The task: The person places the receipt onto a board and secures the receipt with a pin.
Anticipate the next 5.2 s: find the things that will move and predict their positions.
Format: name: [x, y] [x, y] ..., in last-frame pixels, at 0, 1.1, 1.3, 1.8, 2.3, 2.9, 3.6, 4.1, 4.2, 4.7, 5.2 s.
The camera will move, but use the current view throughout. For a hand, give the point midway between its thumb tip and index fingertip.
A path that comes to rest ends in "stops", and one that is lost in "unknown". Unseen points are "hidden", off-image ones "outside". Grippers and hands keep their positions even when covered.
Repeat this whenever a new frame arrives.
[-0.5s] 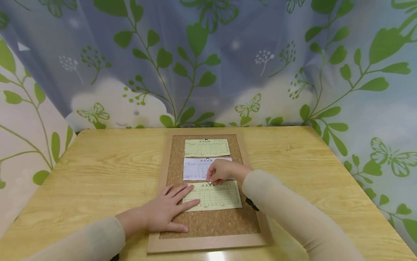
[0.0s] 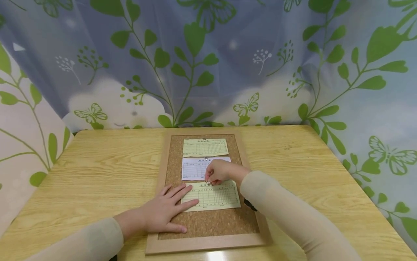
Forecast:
right hand: [208, 179] [208, 179] [208, 179] [208, 179] [209, 177] [212, 185] [207, 187] stops

